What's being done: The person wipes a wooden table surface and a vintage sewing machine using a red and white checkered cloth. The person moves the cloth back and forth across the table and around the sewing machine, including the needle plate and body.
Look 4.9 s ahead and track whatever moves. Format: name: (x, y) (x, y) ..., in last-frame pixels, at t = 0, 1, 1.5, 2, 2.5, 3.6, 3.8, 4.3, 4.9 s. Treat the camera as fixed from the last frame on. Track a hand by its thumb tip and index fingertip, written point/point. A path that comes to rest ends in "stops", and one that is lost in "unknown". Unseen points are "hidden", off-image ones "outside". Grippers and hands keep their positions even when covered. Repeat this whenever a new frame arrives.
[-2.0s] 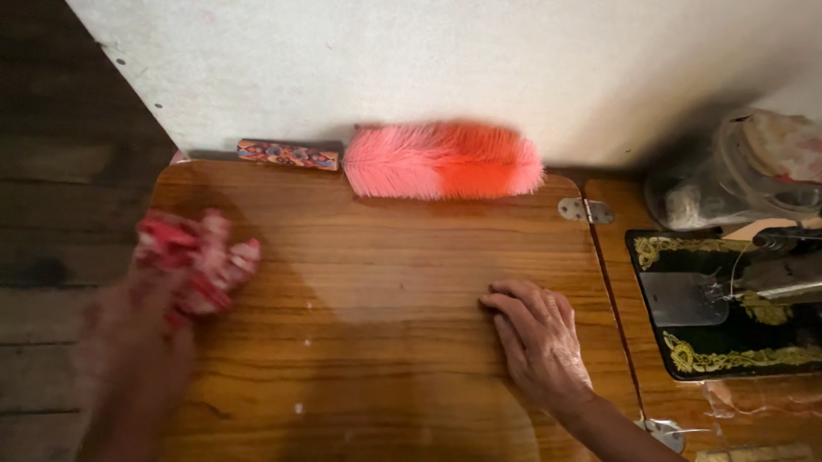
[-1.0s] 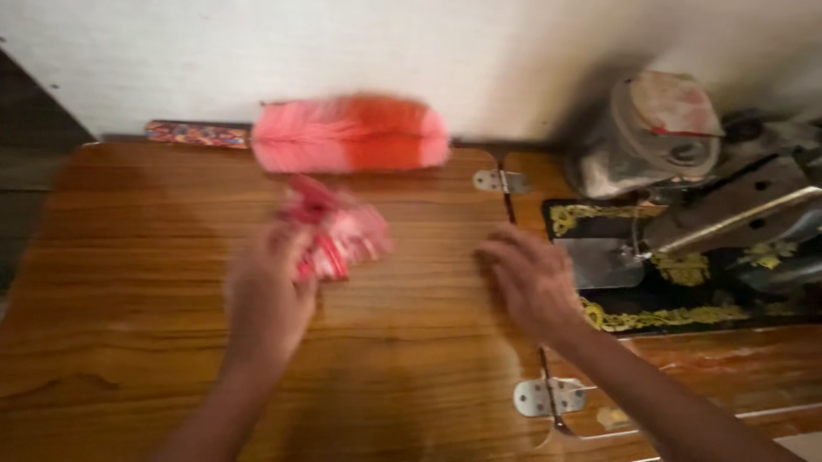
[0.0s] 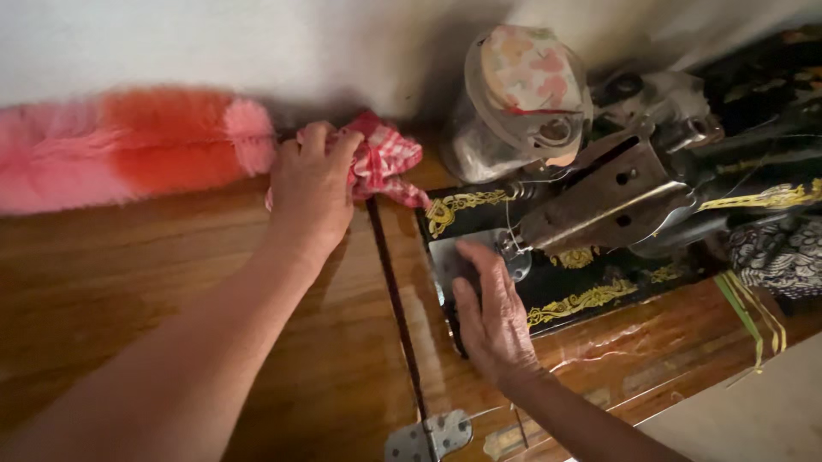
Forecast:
red and white checkered cloth: (366, 160) (411, 346) (332, 324) (264, 355) (159, 384) (0, 439) outside outside outside
left hand: (339, 181)/(360, 140) (386, 358)/(400, 334) (298, 349)/(319, 308) (216, 390)/(217, 357) (97, 428)/(106, 387) outside outside outside outside
right hand: (462, 281)/(466, 247) (474, 278)/(475, 242) (469, 275)/(467, 248) (422, 274)/(418, 246) (251, 339)/(242, 310) (251, 317)/(248, 298) (254, 317)/(253, 301) (245, 319)/(245, 304) (247, 314)/(241, 299)

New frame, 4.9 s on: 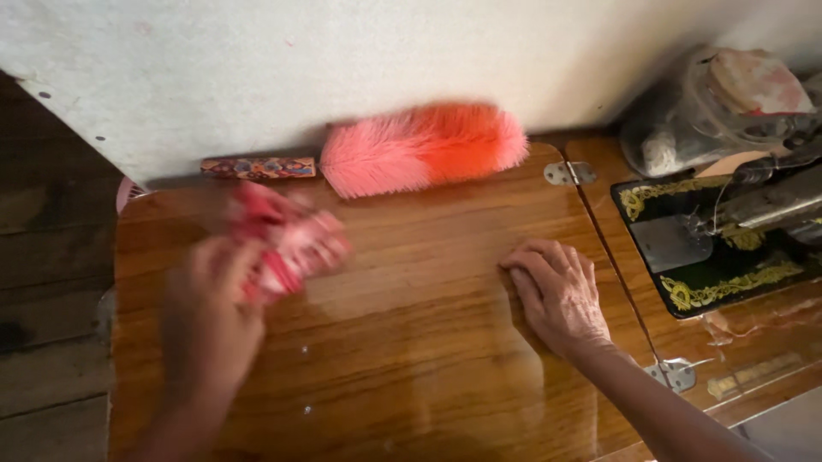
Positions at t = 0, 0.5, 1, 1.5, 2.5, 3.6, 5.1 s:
red and white checkered cloth: (285, 241) (447, 278) (584, 294) (640, 320) outside outside (595, 237)
left hand: (264, 296)/(266, 250) (416, 301)/(425, 268) (528, 282)/(531, 262) (589, 316)/(585, 279) (671, 359)/(669, 322) (688, 358)/(688, 320) (559, 301)/(546, 258)
right hand: (517, 273)/(509, 262) (540, 263)/(534, 251) (575, 363)/(584, 313) (671, 385)/(685, 368) outside outside (608, 279)/(605, 262)

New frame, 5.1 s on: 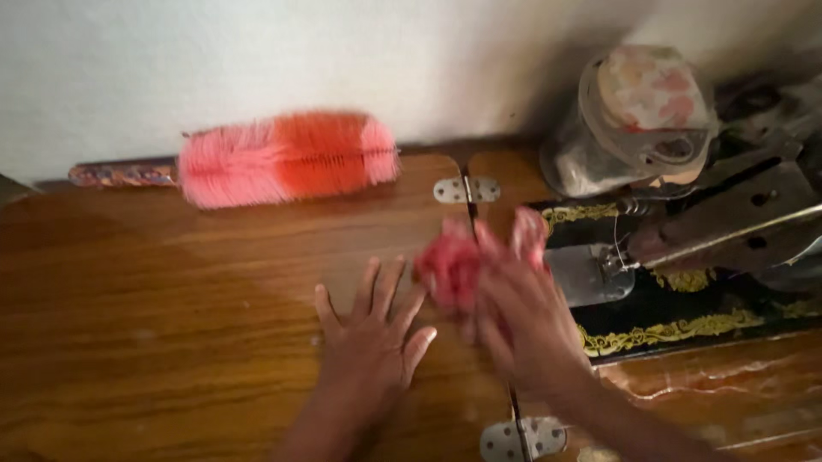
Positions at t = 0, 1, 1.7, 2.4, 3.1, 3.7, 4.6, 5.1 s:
red and white checkered cloth: (473, 263) (526, 412) (709, 412) outside outside outside (685, 377) (489, 328)
left hand: (429, 333)/(419, 285) (439, 334)/(435, 283) (490, 413)/(514, 366) (691, 456)/(710, 424) (703, 448)/(712, 422) (713, 450)/(722, 423) (617, 390)/(638, 385) (361, 370)/(361, 342)
right hand: (484, 312)/(481, 292) outside/(559, 435) outside/(699, 426) outside/(820, 423) outside outside (709, 425)/(701, 399) (506, 361)/(501, 323)

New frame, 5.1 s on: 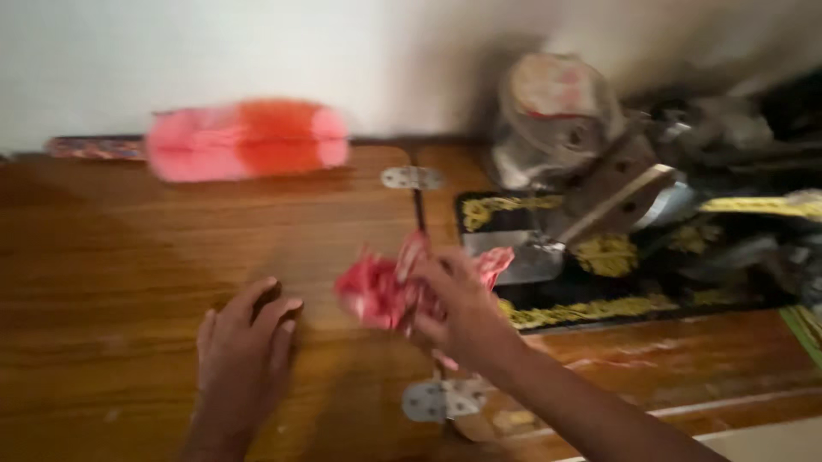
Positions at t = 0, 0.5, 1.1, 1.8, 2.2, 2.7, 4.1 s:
red and white checkered cloth: (401, 289) (324, 237) (349, 257) (395, 218) (242, 304) (202, 275) (30, 260)
left hand: (289, 329)/(290, 304) (230, 331)/(230, 298) (233, 325)/(235, 290) (238, 312)/(240, 277) (190, 281)/(189, 252) (197, 302)/(181, 268) (139, 280)/(114, 251)
right hand: (417, 319)/(409, 283) (324, 285)/(319, 249) (349, 297)/(343, 278) (396, 260)/(397, 240) (257, 349)/(238, 349) (329, 246)/(339, 201) (323, 260)/(315, 232)

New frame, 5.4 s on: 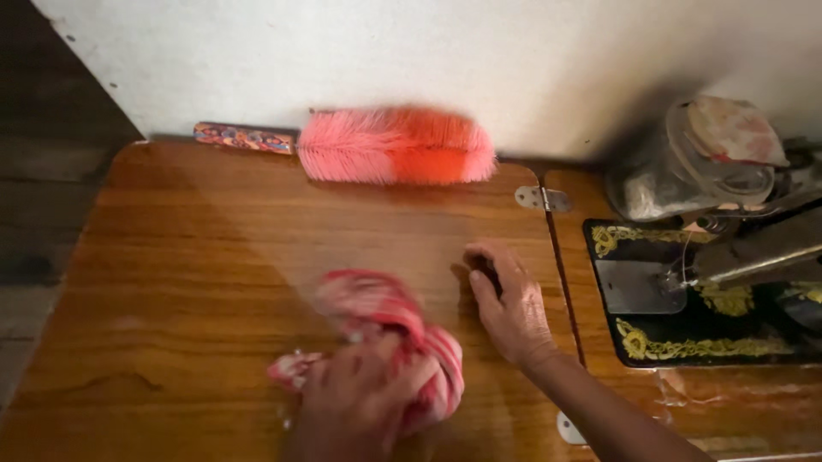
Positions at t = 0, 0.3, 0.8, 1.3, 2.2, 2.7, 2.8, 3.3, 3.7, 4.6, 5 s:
red and white checkered cloth: (385, 346) (240, 247) (478, 315) (515, 312) (467, 293) (533, 266) (558, 255) (576, 241) (559, 217) (408, 227) (376, 264)
left hand: (379, 355)/(376, 317) (238, 287)/(217, 262) (473, 330)/(476, 301) (517, 323)/(510, 304) (475, 294)/(470, 265) (533, 286)/(555, 258) (559, 286)/(578, 266) (568, 280)/(599, 255) (548, 262)/(583, 224) (416, 242)/(419, 215) (359, 272)/(364, 246)
right hand: (477, 274)/(471, 249) (549, 260)/(545, 240) (575, 286)/(567, 265) (593, 290)/(595, 251) (593, 287)/(593, 255) (606, 283)/(611, 250) (608, 282)/(616, 247) (613, 281)/(623, 249) (610, 278)/(619, 247) (611, 279)/(610, 253) (566, 275)/(563, 255)

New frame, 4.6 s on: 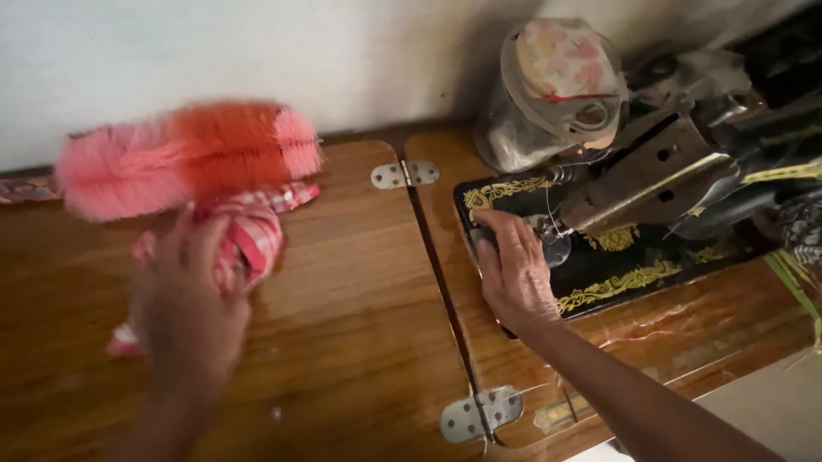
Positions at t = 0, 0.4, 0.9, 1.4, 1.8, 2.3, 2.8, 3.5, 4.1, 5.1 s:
red and white checkered cloth: (229, 246) (196, 302) (217, 388) (200, 412) outside outside outside (285, 279) (352, 302) (411, 254)
left hand: (246, 261)/(240, 228) (174, 319)/(171, 286) (188, 376)/(187, 345) (213, 431)/(214, 401) outside outside outside (199, 333)/(207, 307) (229, 372)/(217, 324) (225, 374)/(211, 329)
right hand: (486, 243)/(480, 215) (438, 250)/(431, 229) (349, 294)/(337, 270) (352, 291)/(337, 268) (351, 289)/(336, 267) (353, 291)/(340, 269) (358, 290)/(345, 264) (311, 350)/(283, 323) (401, 345)/(366, 312) (455, 293)/(424, 255)

